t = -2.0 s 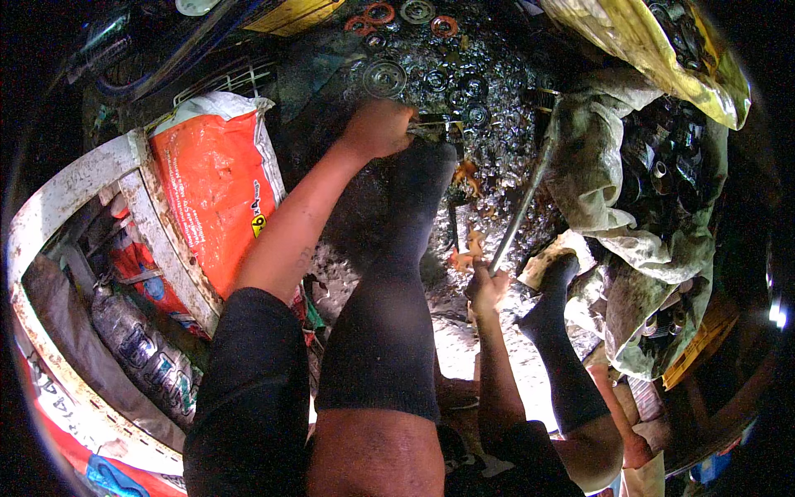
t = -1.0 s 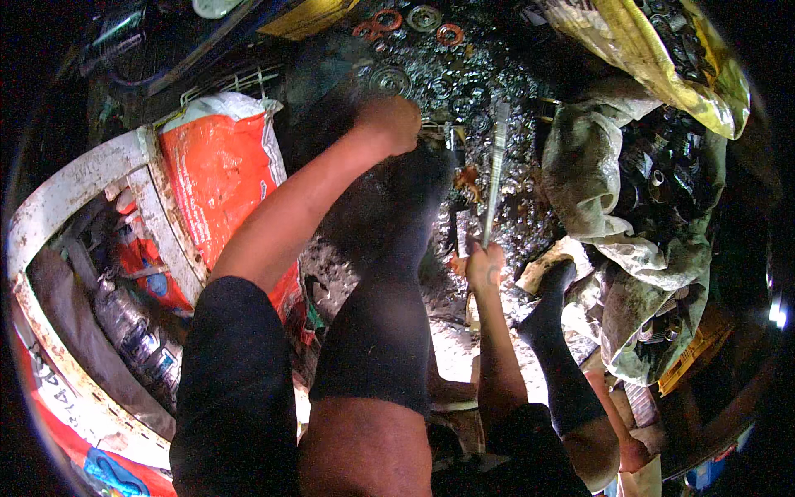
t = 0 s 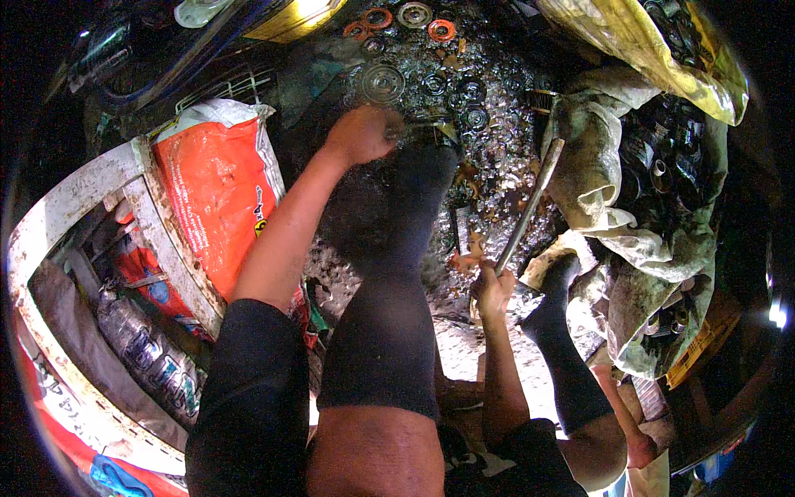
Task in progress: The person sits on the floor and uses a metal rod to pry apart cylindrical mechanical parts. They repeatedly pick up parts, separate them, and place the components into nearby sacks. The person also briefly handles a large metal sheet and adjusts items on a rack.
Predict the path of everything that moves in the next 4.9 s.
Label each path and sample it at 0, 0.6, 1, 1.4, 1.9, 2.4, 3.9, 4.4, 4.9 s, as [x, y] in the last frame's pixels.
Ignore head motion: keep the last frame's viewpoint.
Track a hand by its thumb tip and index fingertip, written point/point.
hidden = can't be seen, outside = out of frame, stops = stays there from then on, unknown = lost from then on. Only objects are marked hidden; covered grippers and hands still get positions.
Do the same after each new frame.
long metal rod: [529, 209] [567, 328] [597, 275] [543, 184] [539, 215] [559, 225] [604, 268] stops
short knife: [414, 123] [408, 131] [410, 128] [370, 90] [381, 78] stops
oil filter canister with yellowish label: [432, 132] [432, 132] [432, 132] [432, 132] [435, 130] [435, 122] [433, 137] [427, 124] [512, 185]
round metal filter base plate: hidden hidden hidden [427, 81] [427, 81] [427, 81] [445, 77] outside [510, 92]
left hand: [392, 139]/[396, 126] [390, 140]/[385, 134] [389, 138]/[385, 134] [369, 105]/[361, 97] [437, 135]/[429, 122] [429, 137]/[427, 110] [439, 95]/[438, 61] unknown
right hand: [484, 260]/[482, 275] [487, 235]/[483, 257] [509, 233]/[504, 246] [506, 239]/[505, 257] [529, 266]/[533, 278] [569, 267]/[577, 273] [479, 176]/[498, 168] [415, 137]/[458, 126] [473, 205]/[520, 149]

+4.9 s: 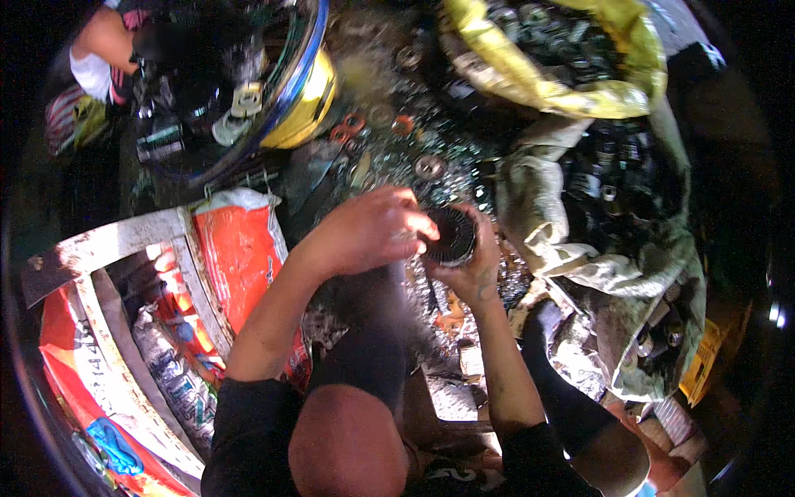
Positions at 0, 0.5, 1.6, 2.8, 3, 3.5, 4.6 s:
oil filter canister with yellowish label: [451, 239] [555, 429] outside [544, 476] [544, 472] [537, 487] [568, 492]
pleated filter element: [448, 234] [552, 420] outside [548, 489] [549, 480] [535, 480] outside
left hand: [420, 244]/[427, 232] [506, 442]/[510, 434] outside outside/[546, 496] outside/[543, 486] [510, 493]/[517, 489] outside
right hand: [427, 260]/[457, 209] [508, 430]/[576, 372] outside [508, 468]/[566, 460] [508, 463]/[567, 459] [507, 483]/[562, 471] [535, 492]/[586, 465]

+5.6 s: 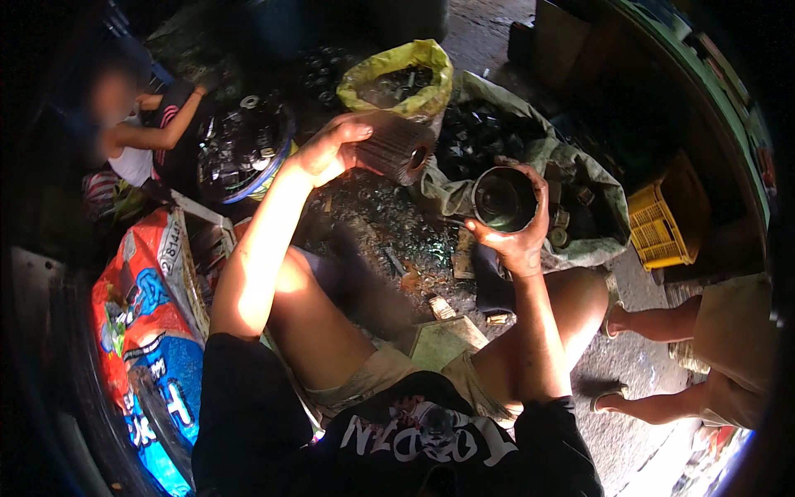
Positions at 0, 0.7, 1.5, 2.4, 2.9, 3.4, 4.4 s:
oil filter canister with yellowish label: [504, 200] [548, 199] [646, 241] [488, 224] hidden hidden hidden
pleated filter element: [395, 147] [415, 220] [554, 227] hidden hidden hidden hidden
left hand: [369, 128]/[400, 121] [419, 218]/[407, 197] [561, 217]/[541, 214] [382, 178]/[372, 161] [375, 171]/[371, 156] [385, 204]/[383, 192] [232, 180]/[212, 179]
right hand: [467, 223]/[516, 166] [510, 211]/[564, 171] [634, 235]/[661, 234] [478, 232]/[501, 215] [487, 145]/[490, 156] [468, 253]/[465, 264] [448, 281]/[453, 283]

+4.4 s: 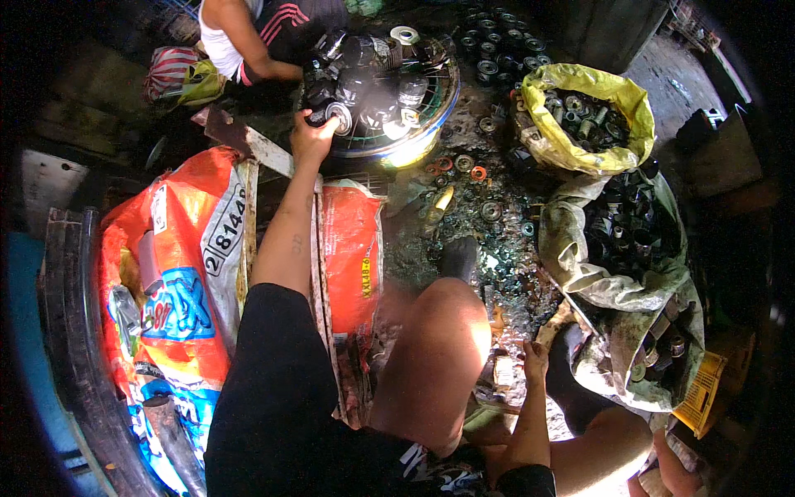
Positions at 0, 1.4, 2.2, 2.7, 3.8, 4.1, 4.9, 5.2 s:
long metal rod: [578, 311] [578, 311] [578, 311] [578, 311] [590, 332] [584, 322] [598, 291] [538, 258]
short knife: [439, 206] [439, 206] [447, 206] [445, 216] [472, 240] [475, 235] stops
black oil filter canister: [329, 118] [487, 228] [488, 239] [481, 237] stops
left hand: [344, 120]/[315, 107] [488, 204]/[484, 220] [444, 224]/[432, 216] [440, 230]/[431, 216] [465, 236]/[463, 229] [459, 239]/[457, 232] [463, 237]/[461, 233] [465, 234]/[462, 230]
right hand: [527, 342]/[529, 343] [505, 264]/[530, 237] [488, 259]/[499, 223] [493, 267]/[509, 229] [595, 335]/[602, 322] [590, 348]/[599, 352] [514, 273]/[510, 289] [512, 289]/[510, 302]

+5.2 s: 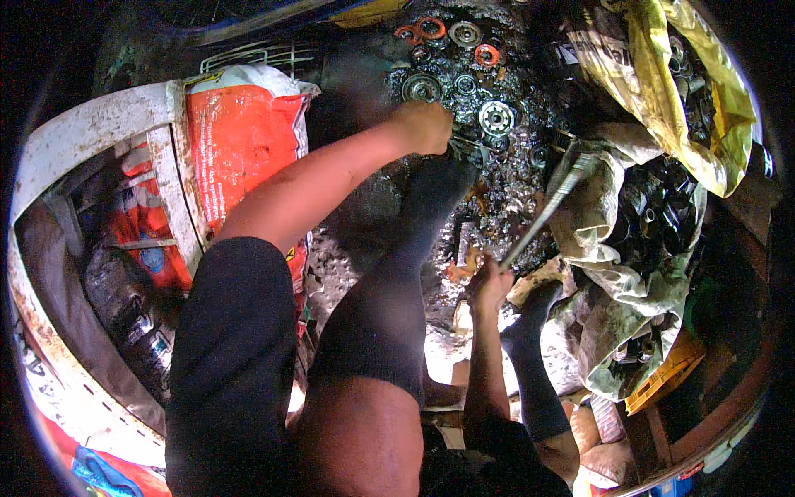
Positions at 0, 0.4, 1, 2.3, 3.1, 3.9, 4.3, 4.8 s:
long metal rod: [543, 217] [489, 191] [510, 242] [501, 222] [528, 215] [534, 254] [530, 250] [519, 229]
short knife: [460, 140] [462, 144] [493, 138] [472, 145] [474, 143] [497, 143] [472, 132] [469, 145]
left hand: [436, 141]/[431, 131] [435, 143]/[427, 136] [471, 153]/[473, 129] [444, 139]/[453, 129] [447, 140]/[442, 129] [473, 157]/[483, 132] [455, 138]/[461, 120] [438, 134]/[451, 126]
right hand: [494, 245]/[488, 264] [468, 244]/[466, 261] [469, 286]/[466, 296] [456, 270]/[449, 276] [466, 251]/[463, 261] [477, 283]/[475, 297] [468, 275]/[461, 289] [459, 264]/[452, 273]

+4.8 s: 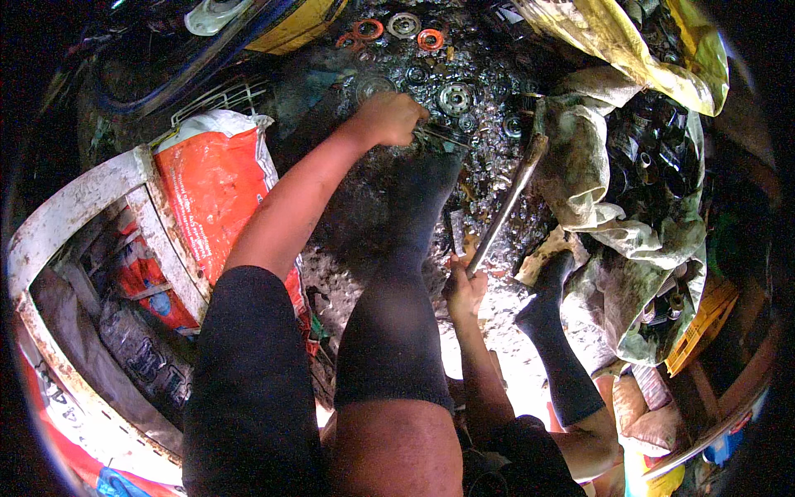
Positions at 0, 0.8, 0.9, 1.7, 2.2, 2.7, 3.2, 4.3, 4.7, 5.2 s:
long metal rod: [507, 205] [558, 206] [551, 266] [518, 218] [510, 209] [544, 207] [583, 241] [518, 228] [511, 213] [480, 186]
short knife: [437, 133] [437, 131] [434, 130] [455, 117] [427, 133] [436, 132] [432, 129] [434, 128] [428, 131] [435, 128]
left hand: [402, 130]/[415, 119] [404, 134]/[402, 124] [401, 132]/[400, 124] [440, 144]/[444, 117] [397, 135]/[402, 125] [406, 135]/[406, 128] [402, 132]/[400, 122] [408, 138]/[412, 122] [403, 135]/[404, 125] [402, 131]/[401, 126]
right hand: [455, 255]/[451, 266] [475, 240]/[467, 245] [461, 238]/[458, 245] [475, 273]/[477, 283] [463, 260]/[461, 272] [466, 251]/[460, 266] [474, 247]/[466, 252] [465, 268]/[469, 279] [461, 263]/[460, 272] [454, 240]/[456, 244]

